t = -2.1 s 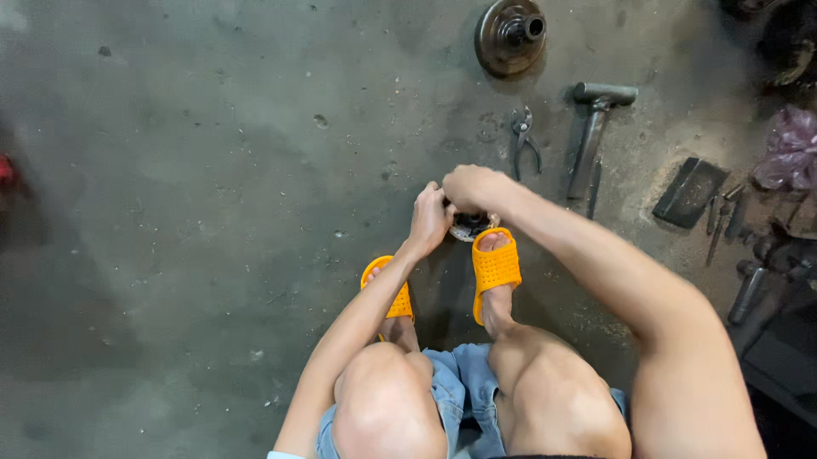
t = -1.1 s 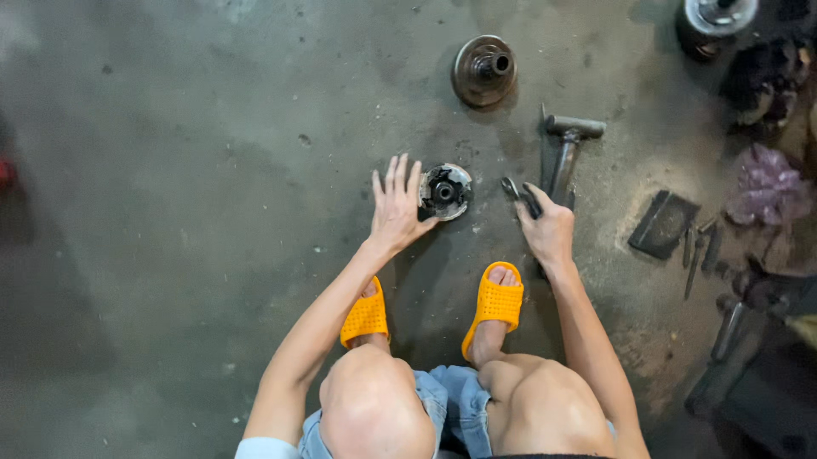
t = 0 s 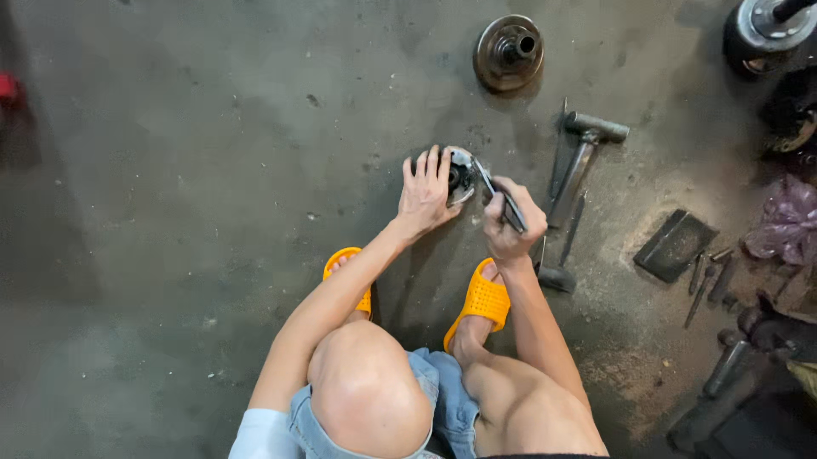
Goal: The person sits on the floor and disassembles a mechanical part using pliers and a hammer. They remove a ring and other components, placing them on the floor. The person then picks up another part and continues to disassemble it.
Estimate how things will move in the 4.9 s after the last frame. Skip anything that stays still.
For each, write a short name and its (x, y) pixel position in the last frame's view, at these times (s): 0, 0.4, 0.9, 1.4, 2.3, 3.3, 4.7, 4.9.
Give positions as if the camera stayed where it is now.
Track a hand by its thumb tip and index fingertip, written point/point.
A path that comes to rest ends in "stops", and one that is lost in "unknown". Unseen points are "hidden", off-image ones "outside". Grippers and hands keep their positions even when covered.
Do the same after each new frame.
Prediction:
silver and black clutch assembly: (451, 176) (450, 171) (450, 168) (446, 162) (445, 213) (634, 74) stops
metal pliers: (498, 195) (512, 185) (490, 175) (481, 163) (486, 175) stops
shiny brown clutch drum with shaft: (508, 54) (508, 54) (508, 54) (508, 54) (508, 54) (514, 55) (607, 68) (607, 68)
left hand: (457, 211)/(448, 157) (431, 218)/(461, 160) (456, 202)/(446, 144) (450, 203)/(445, 141) (456, 256)/(467, 198) (368, 242)/(358, 214) (362, 188)/(363, 169) (356, 139)/(354, 110)
right hand: (497, 196)/(491, 186) (517, 181)/(509, 180) (492, 172)/(481, 171) (483, 158)/(476, 156) (469, 237)/(470, 249) (513, 74)/(547, 28) outside outside

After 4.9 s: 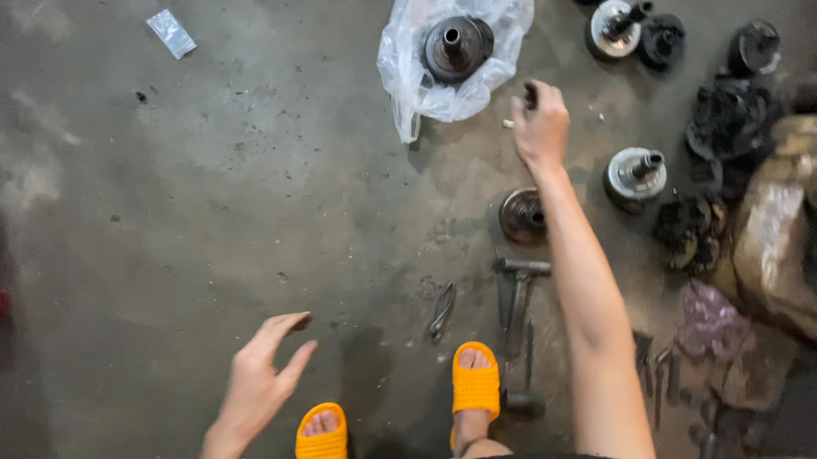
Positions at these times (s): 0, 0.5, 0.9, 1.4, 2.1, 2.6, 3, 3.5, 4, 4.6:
dark clutch drum with shaft: (454, 48) (439, 58) (410, 108) (410, 108) (410, 108) (410, 108) (410, 108) hidden hidden hidden
black clutch assembly: (481, 36) (481, 36) (481, 36) (461, 39) (520, 117) (525, 297) (486, 391) (420, 382) (398, 372) (404, 383)
pick tool with thick dark handle: (518, 402) (518, 402) (518, 402) (518, 402) (518, 402) (518, 402) (518, 402) (518, 402) (504, 429) (473, 369)
left hand: (312, 351)/(309, 324) (401, 378)/(390, 369) (397, 404)/(373, 352) (398, 407)/(369, 352) (340, 389)/(326, 358) outside/(426, 452) (380, 430)/(377, 406) (363, 420)/(359, 404) (391, 403)/(389, 345) (396, 413)/(399, 368)
right hand: (520, 106)/(526, 91) (441, 48)/(458, 36) (440, 46)/(445, 30) (443, 63)/(472, 16) (496, 138)/(553, 94) (507, 319)/(550, 281) (480, 420)/(497, 373) (419, 421)/(433, 369) (496, 442)/(504, 428) (460, 381)/(465, 364)

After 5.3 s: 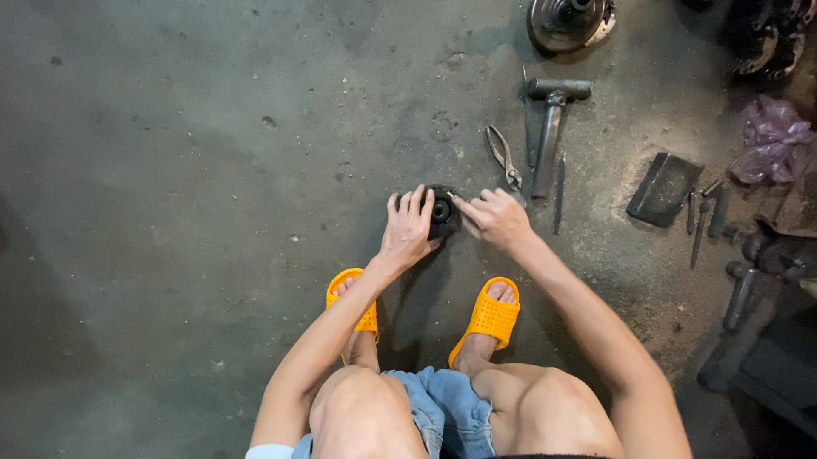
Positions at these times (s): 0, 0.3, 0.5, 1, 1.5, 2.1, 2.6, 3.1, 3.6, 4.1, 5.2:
black clutch assembly: (438, 210) (441, 204) (441, 203) (441, 205) (438, 202) (442, 204) (441, 196) (444, 200) (445, 191) (450, 195) (441, 191)
pick tool with thick dark handle: (472, 208) (472, 194) (458, 191) (475, 219) (461, 203) (479, 224) (485, 212) (485, 197) (460, 165) (483, 199) (482, 186)
left hand: (437, 246)/(432, 199) (448, 195)/(441, 184) (447, 193)/(440, 188) (445, 196)/(443, 186) (444, 194)/(441, 188) (442, 197)/(441, 185) (456, 223)/(421, 180) (453, 232)/(422, 194) (448, 182)/(445, 177) (449, 183)/(445, 176) (441, 196)/(428, 175)
right hand: (462, 220)/(456, 208) (473, 206)/(462, 200) (457, 207)/(457, 201) (469, 211)/(467, 206) (458, 207)/(458, 204) (464, 195)/(465, 201) (472, 208)/(471, 200) (462, 206)/(458, 194) (465, 196)/(460, 187) (477, 187)/(474, 187) (460, 197)/(456, 186)

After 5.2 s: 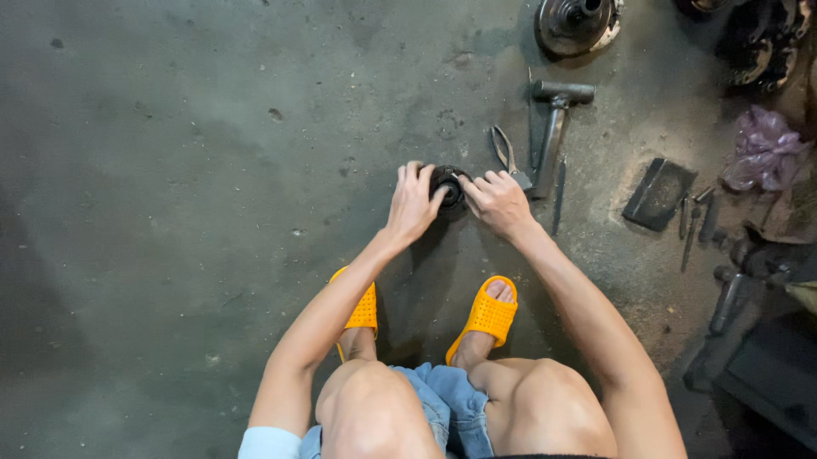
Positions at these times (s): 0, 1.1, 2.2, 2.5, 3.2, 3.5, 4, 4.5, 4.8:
metal pliers: (504, 152) (504, 152) (608, 189) (458, 216) (457, 204) (456, 201) (451, 191) stops
black clutch assembly: (447, 191) (449, 186) (444, 170) (439, 159) (434, 157) (434, 156) (436, 156) stops
pick tool with thick dark handle: (492, 186) (477, 196) (525, 237) stops
left hand: (446, 196)/(434, 175) (451, 180)/(447, 172) (446, 210)/(440, 147) (437, 198)/(433, 143) (434, 197)/(428, 140) (436, 196)/(429, 140) (436, 196)/(429, 141) (454, 178)/(442, 172) (450, 167)/(443, 164)
right hand: (465, 198)/(462, 186) (459, 183)/(458, 180) (617, 181)/(628, 181) (452, 234)/(450, 245) (456, 221)/(459, 233) (459, 218)/(460, 227) (453, 207)/(455, 214) (444, 206)/(445, 216) (446, 208)/(443, 219)

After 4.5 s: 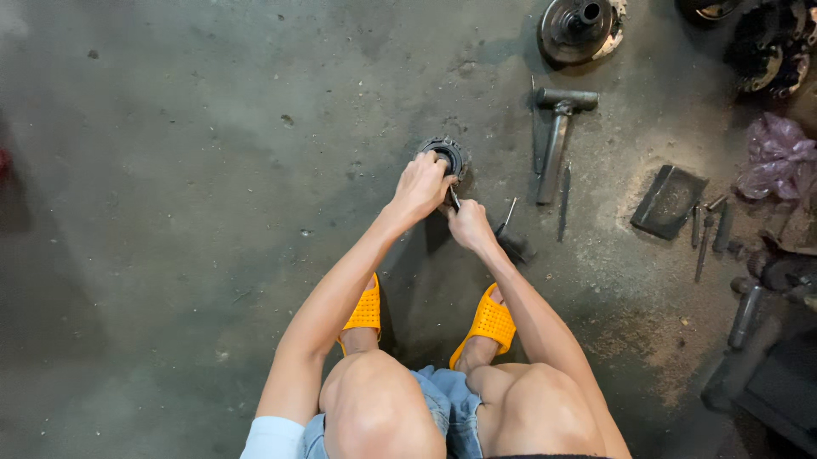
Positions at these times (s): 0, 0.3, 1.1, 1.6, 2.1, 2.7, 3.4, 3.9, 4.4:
metal pliers: (454, 200) (454, 199) (494, 205) (465, 205) (454, 204) (453, 208) (480, 226) (462, 204) (455, 206)
left hand: (459, 184)/(447, 177) (455, 173)/(448, 170) (418, 211)/(456, 156) (436, 202)/(442, 146) (453, 186)/(444, 174) (425, 136)/(419, 133) (433, 217)/(454, 151) (441, 204)/(439, 141) (456, 188)/(446, 179)
right hand: (450, 211)/(450, 221) (451, 214)/(449, 224) (483, 219)/(478, 236) (461, 218)/(462, 226) (451, 215)/(453, 228) (447, 223)/(453, 235) (479, 241)/(479, 251) (460, 217)/(463, 227) (448, 216)/(456, 223)

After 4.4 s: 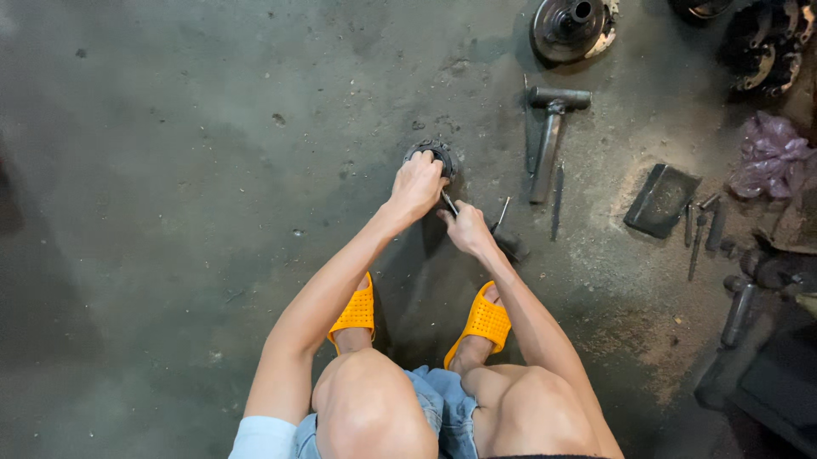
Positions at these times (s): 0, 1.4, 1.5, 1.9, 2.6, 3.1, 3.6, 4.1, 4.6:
metal pliers: (449, 205) (486, 159) stops
black clutch assembly: (433, 167) (438, 179) (437, 180) (436, 179) (436, 179) (438, 182) (440, 184) (432, 192) (426, 190)
metal hammer: (551, 131) (551, 131) (551, 131) (595, 69) (647, 145) (473, 200) (454, 197) (455, 203) (460, 219)
dark metal ring with tabs: hidden hidden hidden hidden hidden hidden hidden (446, 176) (436, 151)
left hand: (450, 188)/(440, 178) (440, 216)/(426, 161) (438, 214)/(424, 163) (437, 214)/(422, 166) (436, 217)/(424, 163) (451, 213)/(432, 153) (450, 216)/(434, 159) (430, 227)/(419, 167) (445, 150)/(447, 139)
right hand: (441, 216)/(450, 222) (645, 101)/(652, 99) (654, 87)/(630, 109) (626, 50)/(631, 54) (597, 142)/(614, 142) (477, 221)/(481, 194) (454, 215)/(455, 186) (454, 223)/(458, 197) (458, 240)/(462, 218)

